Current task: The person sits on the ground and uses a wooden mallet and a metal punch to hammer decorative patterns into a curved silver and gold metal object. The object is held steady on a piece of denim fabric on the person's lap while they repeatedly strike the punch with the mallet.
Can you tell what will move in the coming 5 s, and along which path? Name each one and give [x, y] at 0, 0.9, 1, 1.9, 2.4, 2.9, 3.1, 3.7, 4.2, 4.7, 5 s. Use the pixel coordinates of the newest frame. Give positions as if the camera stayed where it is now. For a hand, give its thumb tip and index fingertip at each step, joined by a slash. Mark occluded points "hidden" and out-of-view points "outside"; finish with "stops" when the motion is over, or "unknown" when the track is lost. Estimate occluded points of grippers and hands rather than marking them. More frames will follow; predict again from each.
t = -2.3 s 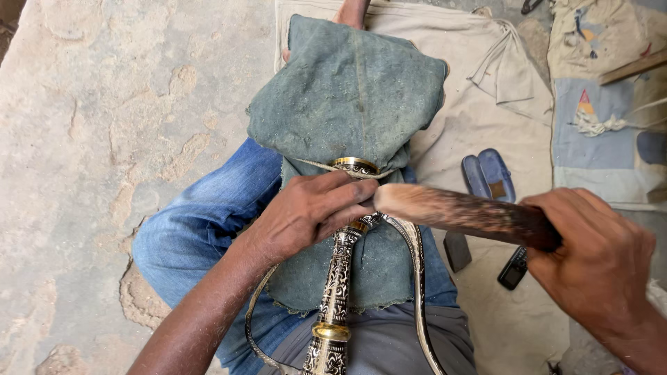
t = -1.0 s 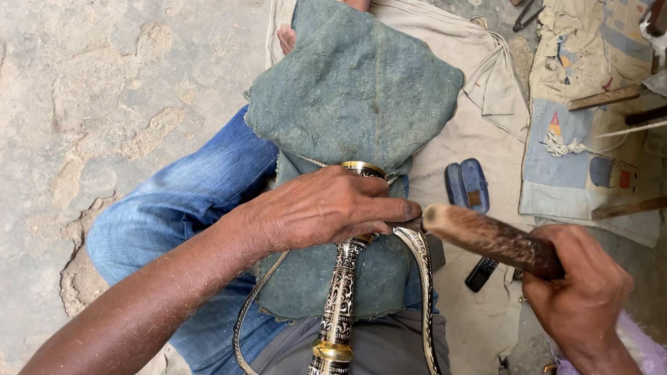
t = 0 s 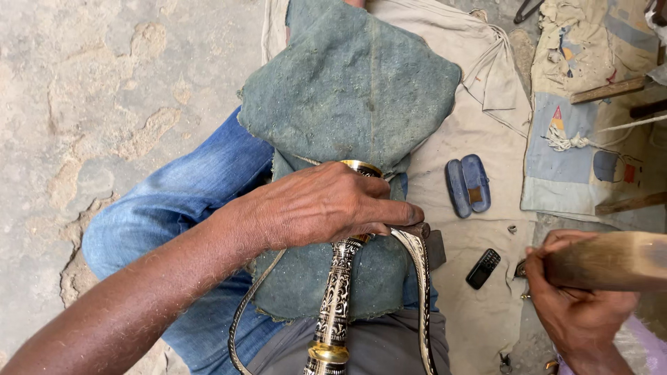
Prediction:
wooden mallet stick: [604, 262] [500, 180] [605, 134] [509, 154] [567, 191] [532, 194] [520, 170] outside [644, 184] [643, 213] [621, 191]
metal punch: [415, 228] [436, 175] [437, 167] [462, 177] [502, 197] [478, 191] [472, 170] [496, 189] [509, 191] [507, 198] [500, 199]
left hand: [383, 235]/[413, 217] [439, 208]/[430, 181] [441, 200]/[429, 175] [470, 204]/[457, 178] [494, 221]/[497, 193] [484, 219]/[476, 200] [478, 203]/[462, 178] [496, 217]/[496, 185] [503, 220]/[513, 183] [500, 221]/[512, 188] [497, 228]/[491, 201]
right hand: [531, 255]/[545, 240] [523, 238]/[527, 205] [547, 219]/[560, 197] [584, 184]/[577, 163] [607, 224]/[608, 193] [577, 230]/[577, 196] [559, 224]/[559, 195] [595, 203]/[602, 171] [589, 240]/[603, 222] [580, 239]/[595, 229] [566, 247]/[573, 224]

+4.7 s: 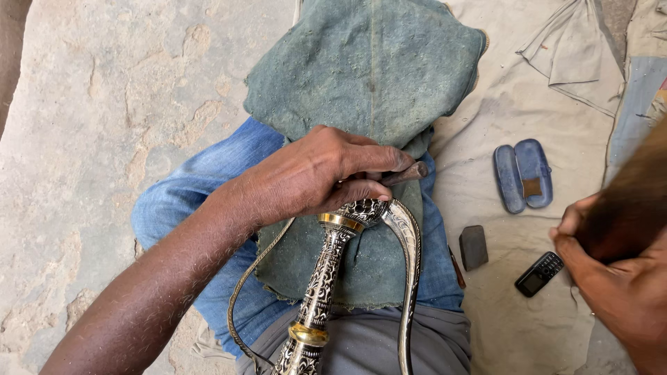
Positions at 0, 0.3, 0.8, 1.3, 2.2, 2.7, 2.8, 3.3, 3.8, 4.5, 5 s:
wooden mallet stick: [631, 203] [595, 173] [535, 200] [457, 255] [566, 172] [597, 184] [506, 195] [542, 191] [581, 203] [546, 206] [489, 214]
metal punch: [403, 175] [378, 174] [343, 226] [333, 248] [474, 137] [465, 150] [461, 152] [456, 153] [454, 152] [446, 153] [444, 155]
left hand: [391, 200]/[414, 164] [372, 205]/[371, 177] [327, 248]/[338, 215] [328, 263]/[327, 241] [465, 157]/[480, 127] [448, 171]/[477, 140] [446, 171]/[479, 140] [436, 172]/[467, 145] [433, 169]/[469, 145] [424, 166]/[463, 144] [421, 166]/[460, 149]
right hand: [549, 233]/[568, 221] [525, 241]/[535, 214] [534, 256]/[559, 233] [549, 298]/[558, 262] [519, 222]/[531, 207] [531, 219]/[542, 201] [522, 228]/[534, 208] [510, 227]/[525, 213] [506, 223]/[518, 209] [499, 221]/[515, 212] [495, 231]/[506, 220]

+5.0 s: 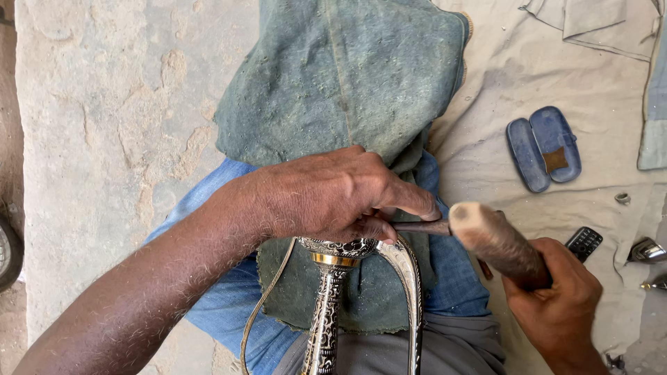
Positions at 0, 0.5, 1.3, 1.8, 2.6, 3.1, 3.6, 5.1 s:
wooden mallet stick: [498, 246] [535, 255] [610, 274] [593, 272] [494, 258] [526, 269] [630, 356] [506, 339]
metal punch: [420, 227] [427, 228] [452, 221] [459, 234] [368, 177] [397, 317] [436, 341] [464, 373]
left hand: [394, 245]/[438, 217] [403, 247]/[445, 220] [425, 246]/[462, 214] [428, 258]/[477, 231] [371, 218]/[371, 189] [392, 343]/[399, 312] [425, 367]/[429, 327] outside/[473, 352]
right hand: [506, 266]/[519, 253] [506, 270]/[526, 256] [514, 292]/[535, 276] [508, 294]/[522, 285] [470, 282]/[476, 263] [496, 307]/[503, 276] outside outside/[535, 372]

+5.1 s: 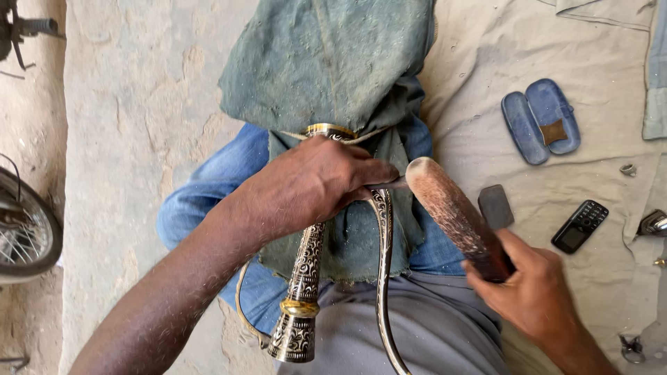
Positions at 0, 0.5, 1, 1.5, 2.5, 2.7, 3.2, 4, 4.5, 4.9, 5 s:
wooden mallet stick: [461, 219] [549, 182] [458, 235] [481, 217] [335, 183] [310, 186] [313, 172] [278, 146] [291, 130] [301, 172] [302, 125]
metal punch: [390, 184] [363, 181] [356, 200] [244, 169] [266, 194] hidden hidden hidden [274, 178] [250, 175] [242, 174]
left hand: [382, 192]/[398, 169] [355, 199]/[359, 172] [341, 223]/[356, 195] [272, 183]/[255, 157] [281, 202]/[266, 191] [279, 201]/[268, 188] [283, 196]/[268, 173] [282, 188]/[271, 165] [283, 189]/[278, 171] [275, 191]/[265, 172] [266, 186]/[248, 167]
right hand: [469, 262]/[486, 245] [477, 270]/[500, 234] [489, 266]/[516, 247] [461, 239]/[463, 222] [450, 202]/[406, 151] [438, 207]/[396, 152] [423, 189]/[404, 150] [400, 183]/[381, 133] [403, 182]/[385, 140] [417, 202]/[396, 147] [408, 193]/[400, 143]

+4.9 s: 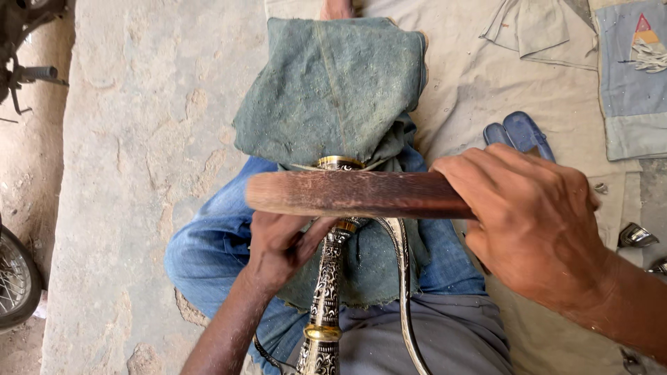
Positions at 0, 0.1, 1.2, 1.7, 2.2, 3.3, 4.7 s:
wooden mallet stick: [365, 195] [367, 156] [381, 149] [446, 189] [467, 174] [471, 163] [529, 98]
metal punch: [310, 201] [303, 200] [305, 201] [223, 236] [366, 127] [375, 127] [371, 135]
left hand: [331, 214]/[327, 197] [324, 210]/[310, 194] [323, 207]/[309, 202] [231, 245]/[221, 233] [369, 151]/[366, 135] [371, 146]/[378, 116] [390, 152]/[375, 145]
right hand: [468, 216]/[453, 171] [463, 208]/[458, 167] [510, 148]/[519, 140] [434, 237]/[434, 212] [448, 219]/[453, 195] [516, 178]/[519, 149] [538, 158]/[546, 135]

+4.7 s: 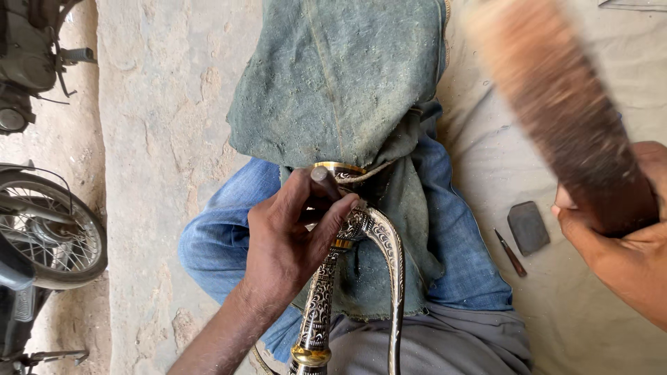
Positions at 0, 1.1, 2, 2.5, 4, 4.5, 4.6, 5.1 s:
wooden mallet stick: [563, 115] [440, 136] [468, 100] outside [547, 134] [615, 224] [629, 176] [488, 212]
metal punch: [326, 183] [346, 182] [352, 185] [357, 189] [264, 222] [339, 213] [334, 211] [317, 230]
left hand: [350, 205]/[330, 195] [366, 200]/[346, 165] [369, 201]/[353, 174] [374, 205]/[361, 176] [307, 219]/[289, 209] [362, 231]/[347, 204] [362, 225]/[342, 199] [349, 235]/[334, 221]
right hand: [567, 200]/[582, 171] [572, 183]/[547, 133] [579, 183]/[560, 128] [571, 161]/[584, 168] [603, 209]/[613, 172] [548, 261]/[570, 218] [535, 260]/[562, 211] [594, 266]/[609, 209]

